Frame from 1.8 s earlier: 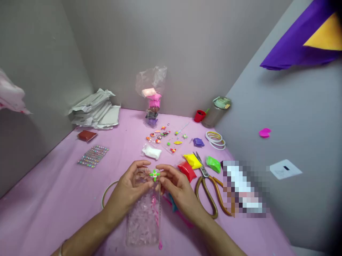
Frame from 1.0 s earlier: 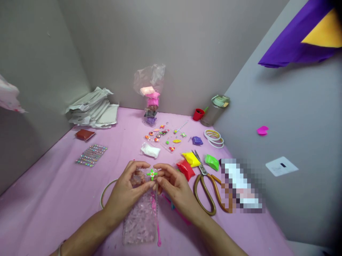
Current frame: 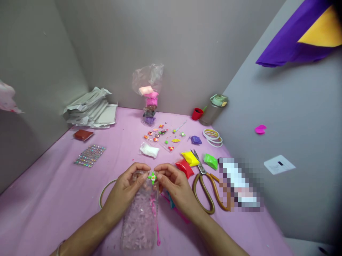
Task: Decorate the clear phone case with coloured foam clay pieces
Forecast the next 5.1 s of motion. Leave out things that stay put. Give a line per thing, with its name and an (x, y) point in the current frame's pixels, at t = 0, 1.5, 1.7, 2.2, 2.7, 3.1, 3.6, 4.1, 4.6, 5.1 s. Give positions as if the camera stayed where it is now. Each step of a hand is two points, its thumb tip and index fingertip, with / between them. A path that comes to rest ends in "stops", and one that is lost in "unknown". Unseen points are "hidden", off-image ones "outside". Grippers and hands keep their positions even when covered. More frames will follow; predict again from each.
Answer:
clear phone case with green flower: (140, 210) (147, 179) (147, 182) (131, 169) (132, 171) (128, 173) (123, 168) (137, 177) (139, 187) (130, 184)
left hand: (149, 172)/(150, 171) (150, 173)/(150, 167) (150, 176)/(149, 170) (134, 163)/(132, 152) (137, 165)/(133, 154) (135, 165)/(131, 153) (130, 161)/(124, 148) (141, 170)/(136, 154) (144, 173)/(140, 156) (135, 165)/(129, 147)
right hand: (155, 173)/(154, 172) (160, 174)/(159, 164) (160, 174)/(158, 164) (179, 158)/(179, 162) (195, 150)/(194, 164) (209, 150)/(201, 157) (207, 150)/(201, 158) (175, 161)/(173, 165) (151, 187)/(150, 178) (146, 198)/(144, 203)

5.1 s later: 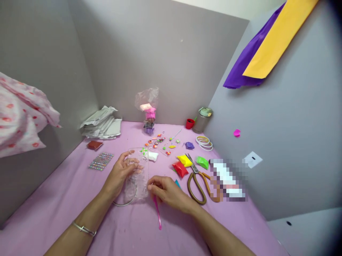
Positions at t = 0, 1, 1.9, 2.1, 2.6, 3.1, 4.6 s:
clear phone case with green flower: (137, 175) (135, 168) (135, 172) stops
yellow foam clay packet: (185, 161) (185, 161) (183, 158) (183, 159) (184, 156) (152, 171) (153, 173)
left hand: (140, 162)/(135, 151) (139, 163)/(136, 154) (138, 164)/(134, 155) (138, 165)/(134, 155) (131, 162)/(128, 154) (148, 177)/(149, 166) (144, 170)/(144, 174)
right hand: (149, 188)/(148, 192) (154, 179)/(151, 177) (188, 163)/(188, 158) (188, 164)/(187, 160) (187, 162)/(189, 153) (156, 185)/(152, 169) (158, 184)/(152, 170)

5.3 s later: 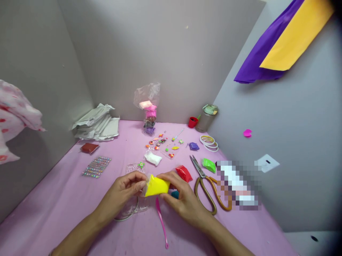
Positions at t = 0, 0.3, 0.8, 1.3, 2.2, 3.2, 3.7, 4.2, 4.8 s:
yellow foam clay packet: (157, 186) (157, 186) (157, 186) (155, 191) (155, 190) (156, 191) stops
left hand: (147, 181)/(148, 185) (147, 180)/(147, 186) (147, 180)/(148, 185) (148, 185)/(147, 188) (147, 187)/(141, 190) (146, 187)/(149, 188) (146, 192)/(149, 194) (149, 194)/(149, 197) (149, 191)/(147, 197)
right hand: (161, 196)/(156, 180) (162, 196)/(156, 179) (162, 196)/(155, 180) (161, 200)/(152, 183) (160, 200)/(153, 185) (156, 204)/(152, 185) (156, 204)/(151, 186) stops

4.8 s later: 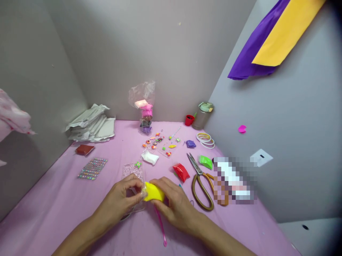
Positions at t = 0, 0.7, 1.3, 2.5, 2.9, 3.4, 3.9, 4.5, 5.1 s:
yellow foam clay packet: (153, 192) (154, 191) (153, 190) (156, 186) (156, 186) (157, 185) (159, 181) (161, 177) (160, 181)
small yellow clay piece: hidden hidden hidden hidden hidden hidden (124, 187) (125, 170) (139, 176)
left hand: (146, 191)/(144, 196) (145, 189)/(144, 195) (143, 188)/(143, 194) (142, 188)/(146, 181) (142, 190)/(147, 188) (141, 184)/(141, 192) (119, 184)/(120, 190) (126, 167)/(128, 171) (138, 175)/(140, 177)
right hand: (153, 201)/(147, 187) (153, 201)/(147, 186) (153, 200)/(147, 185) (156, 195)/(151, 180) (156, 196)/(151, 181) (156, 193)/(152, 178) (158, 190)/(155, 175) (160, 183)/(158, 171) (158, 190)/(157, 173)

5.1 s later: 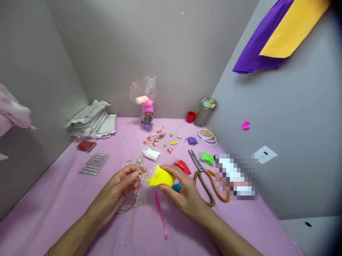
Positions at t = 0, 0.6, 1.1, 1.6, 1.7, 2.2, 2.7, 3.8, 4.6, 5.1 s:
yellow foam clay packet: (161, 177) (162, 177) (159, 180) (158, 181) (158, 180) (156, 184) (154, 187) (156, 181) (157, 181) (155, 185)
small yellow clay piece: (141, 172) (138, 180) (140, 176) (139, 177) (139, 178) (137, 184) (137, 185) hidden hidden hidden
left hand: (140, 171)/(142, 172) (147, 183)/(144, 183) (142, 176)/(144, 177) (142, 178)/(145, 178) (142, 177)/(146, 178) (142, 185)/(145, 184) (141, 187)/(133, 187) (145, 183)/(146, 177) (142, 180)/(144, 184) (144, 182)/(144, 183)
right hand: (160, 186)/(159, 169) (161, 184)/(160, 168) (158, 188)/(155, 173) (157, 190)/(155, 173) (158, 189)/(155, 173) (154, 194)/(152, 177) (153, 196)/(150, 180) (157, 190)/(154, 174) (157, 190)/(154, 174) (155, 195)/(152, 177)

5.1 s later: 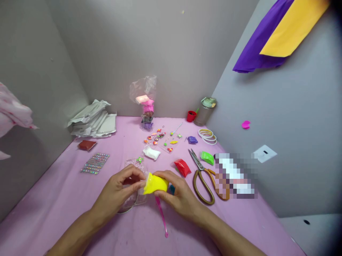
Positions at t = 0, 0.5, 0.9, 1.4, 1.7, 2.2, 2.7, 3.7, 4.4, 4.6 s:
right hand: (155, 194)/(152, 176) (154, 195)/(151, 177) (158, 187)/(156, 172) (157, 188)/(154, 174) (157, 190)/(153, 175) (154, 194)/(150, 178) (157, 191)/(149, 179) (157, 191)/(150, 180) (157, 190)/(150, 180) (159, 187)/(153, 177)

